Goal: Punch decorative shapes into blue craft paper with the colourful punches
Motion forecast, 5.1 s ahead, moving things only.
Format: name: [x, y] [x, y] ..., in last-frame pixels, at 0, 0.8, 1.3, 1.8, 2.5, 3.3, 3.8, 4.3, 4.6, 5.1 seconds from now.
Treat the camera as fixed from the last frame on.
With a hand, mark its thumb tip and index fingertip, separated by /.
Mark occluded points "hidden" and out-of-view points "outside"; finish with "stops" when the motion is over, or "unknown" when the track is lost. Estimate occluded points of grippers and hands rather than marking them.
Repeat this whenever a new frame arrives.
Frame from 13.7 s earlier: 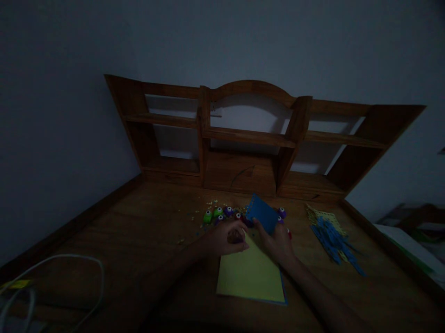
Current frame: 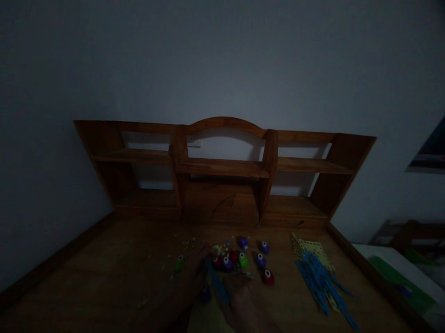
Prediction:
small blue craft paper: [217, 282] [227, 266] [229, 259] [235, 254] [243, 249] [245, 247] [254, 245] [269, 241] stops
purple craft punch: [205, 294] [205, 294] [205, 294] [207, 290] [211, 283] [196, 252] [199, 255] [202, 257] stops
left hand: [208, 262]/[216, 258] [202, 250]/[209, 248] [205, 251]/[212, 252] [221, 303]/[222, 276] [222, 290]/[225, 272] [205, 247]/[207, 249] [225, 244]/[221, 229] [231, 244]/[228, 242] [263, 318]/[248, 286] [253, 283]/[245, 268]
right hand: [227, 299]/[221, 293] [224, 278]/[226, 281] [226, 268]/[228, 283] unknown

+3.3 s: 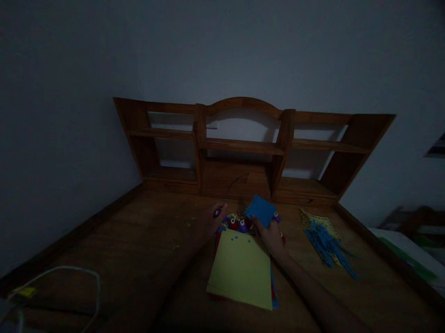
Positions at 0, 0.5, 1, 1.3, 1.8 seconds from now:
small blue craft paper: [261, 210] [269, 208] [283, 204] stops
purple craft punch: [218, 213] [220, 215] [223, 217] stops
left hand: [227, 207]/[227, 211] [242, 210]/[238, 199] [249, 206]/[246, 205] [277, 259]/[263, 238] [267, 237]/[260, 227]
right hand: [256, 216]/[257, 228] [262, 213]/[260, 224] [274, 208]/[275, 221] [277, 207]/[275, 220] [275, 209]/[276, 224]

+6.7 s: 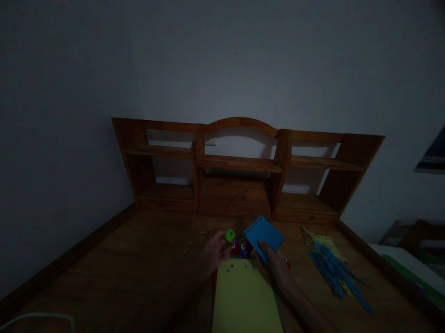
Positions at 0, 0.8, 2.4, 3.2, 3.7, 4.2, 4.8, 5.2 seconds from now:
small blue craft paper: [264, 237] [262, 232] [254, 239] [252, 247] [252, 248] stops
lime green craft punch: [229, 236] [234, 244] stops
left hand: [228, 233]/[232, 239] [241, 253]/[240, 236] stops
right hand: [263, 242]/[258, 255] [260, 242]/[258, 244] [252, 248]/[253, 255] [250, 253]/[253, 262] [249, 256]/[253, 267] stops

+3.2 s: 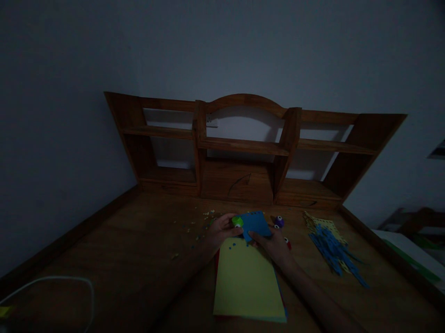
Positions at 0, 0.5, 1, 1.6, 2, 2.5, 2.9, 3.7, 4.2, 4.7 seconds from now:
right hand: [253, 231]/[255, 240] [251, 234]/[255, 244] [251, 235]/[253, 243] [251, 236]/[252, 243] [251, 235]/[252, 243] [251, 236]/[254, 247] stops

